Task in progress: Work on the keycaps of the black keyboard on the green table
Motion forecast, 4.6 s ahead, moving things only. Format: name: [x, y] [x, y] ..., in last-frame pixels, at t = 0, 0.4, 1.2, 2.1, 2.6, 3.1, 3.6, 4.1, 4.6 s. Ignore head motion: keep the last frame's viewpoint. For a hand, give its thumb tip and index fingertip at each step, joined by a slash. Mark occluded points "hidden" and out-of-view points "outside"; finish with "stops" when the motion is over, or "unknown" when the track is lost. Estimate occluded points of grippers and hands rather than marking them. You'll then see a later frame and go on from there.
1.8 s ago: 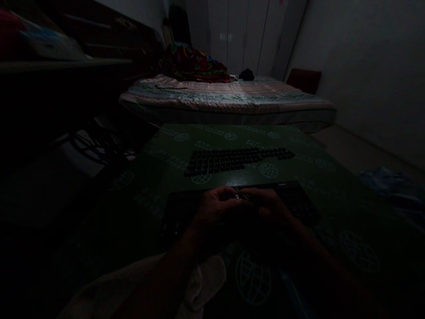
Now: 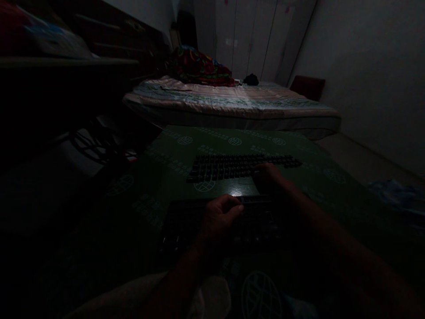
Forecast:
small metal prying tool: hidden hidden [287, 192] [286, 190] [283, 195] [290, 199] [279, 197] [276, 195] [278, 194]
left hand: [244, 208]/[240, 207] [244, 208]/[241, 208] [254, 220]/[253, 219] [266, 246]/[265, 235] [263, 244]/[266, 235] [264, 245]/[273, 228] [265, 240]/[268, 228] [260, 232]/[264, 224] [261, 231]/[268, 223]
right hand: [256, 175]/[252, 172] [256, 176]/[252, 173] [281, 196]/[281, 207] [277, 207]/[278, 213] [276, 212]/[277, 218] [264, 213]/[269, 223] [258, 213]/[267, 219] [258, 208]/[265, 216] [264, 201]/[267, 212]

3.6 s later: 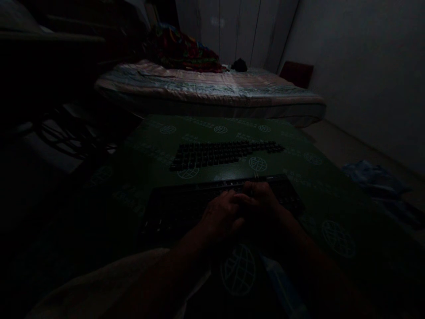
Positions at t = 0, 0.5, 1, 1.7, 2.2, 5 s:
black keycap: hidden hidden hidden [243, 187] [248, 180] [244, 160]
left hand: [242, 219]/[246, 208] [238, 213]/[243, 206] [239, 212]/[246, 204] [241, 210]/[245, 206] [244, 208]/[246, 207] [229, 197]/[233, 189]
right hand: [235, 195]/[244, 200] [235, 190]/[243, 198] [239, 184]/[244, 194] [242, 182]/[245, 191] [247, 177]/[251, 188] [247, 161]/[243, 160]

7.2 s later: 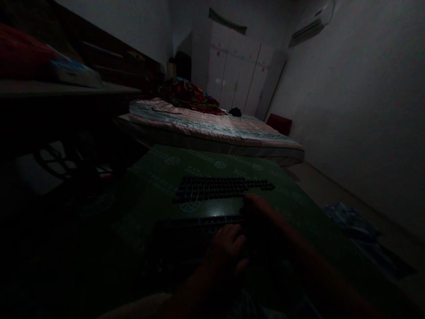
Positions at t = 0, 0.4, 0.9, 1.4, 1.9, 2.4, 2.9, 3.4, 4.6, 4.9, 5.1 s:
small metal prying tool: hidden hidden hidden hidden hidden [285, 214] [284, 214] [283, 213] [290, 210] [278, 218] [276, 220]
left hand: [243, 263]/[246, 244] [243, 262]/[245, 246] [243, 262]/[246, 248] [243, 263]/[245, 250] [243, 263]/[245, 249] [243, 261]/[247, 246] [241, 258]/[246, 244] [237, 253]/[245, 244] [247, 252]/[249, 247] [248, 250]/[250, 247] [248, 248]/[250, 247]
right hand: [246, 208]/[245, 208] [245, 206]/[243, 207] [242, 207]/[242, 209] [241, 207]/[240, 208] [250, 202]/[248, 204] [286, 215]/[285, 223] [284, 217]/[283, 225] [282, 215]/[281, 223] [280, 205]/[275, 221] [273, 216]/[270, 229] [272, 217]/[270, 230]

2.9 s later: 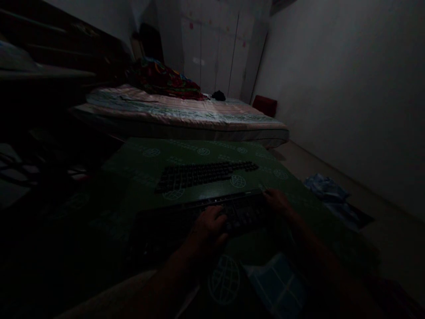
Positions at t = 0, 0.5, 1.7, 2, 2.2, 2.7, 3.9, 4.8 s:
small metal prying tool: [264, 191] [263, 191] [264, 186] [255, 195] [254, 197] [252, 199] [255, 202] [214, 202]
left hand: [223, 234]/[227, 222] [220, 231]/[226, 222] [227, 228]/[229, 224] [228, 226]/[230, 224] [228, 225]/[230, 224] [229, 226]/[231, 224] [227, 212]/[224, 214] [228, 211]/[224, 209]
right hand: [264, 194]/[263, 201] [262, 192]/[261, 199] [255, 183]/[252, 198] [251, 193]/[249, 206] [249, 195]/[249, 206] [246, 198]/[247, 208] [259, 193]/[258, 190] [233, 220]/[227, 216]

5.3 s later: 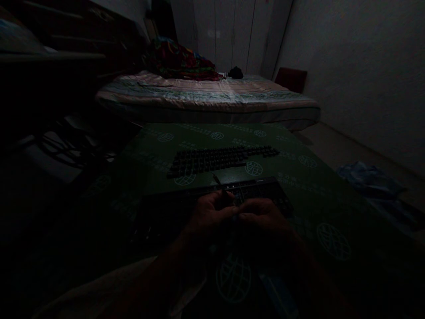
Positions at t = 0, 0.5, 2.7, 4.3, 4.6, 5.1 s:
small metal prying tool: [223, 189] [224, 187] hidden [268, 188] [271, 188] [272, 180]
left hand: [239, 209]/[234, 200] [238, 211]/[235, 202] [259, 200]/[265, 199] [259, 203]/[257, 204] [252, 202]/[252, 204] [259, 209]/[257, 202]

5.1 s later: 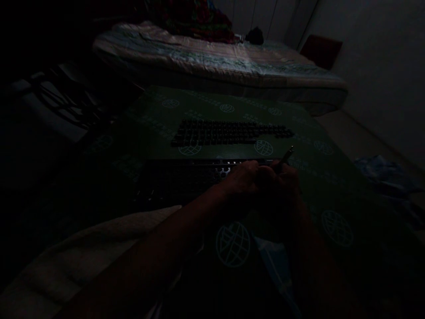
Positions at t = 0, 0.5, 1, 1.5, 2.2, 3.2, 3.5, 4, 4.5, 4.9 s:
small metal prying tool: [284, 159] [284, 160] [283, 158] [299, 156] [308, 169] [288, 149] [268, 152] stops
left hand: [263, 187]/[262, 180] [262, 185]/[265, 181] [265, 185]/[262, 182] [262, 183]/[261, 185] [274, 199]/[273, 198] [253, 160]/[253, 154] stops
right hand: [262, 168]/[268, 177] [266, 163]/[266, 174] [269, 157]/[266, 173] [289, 151]/[273, 171] [332, 152]/[309, 166] [270, 151]/[265, 158] [252, 164]/[251, 158] stops

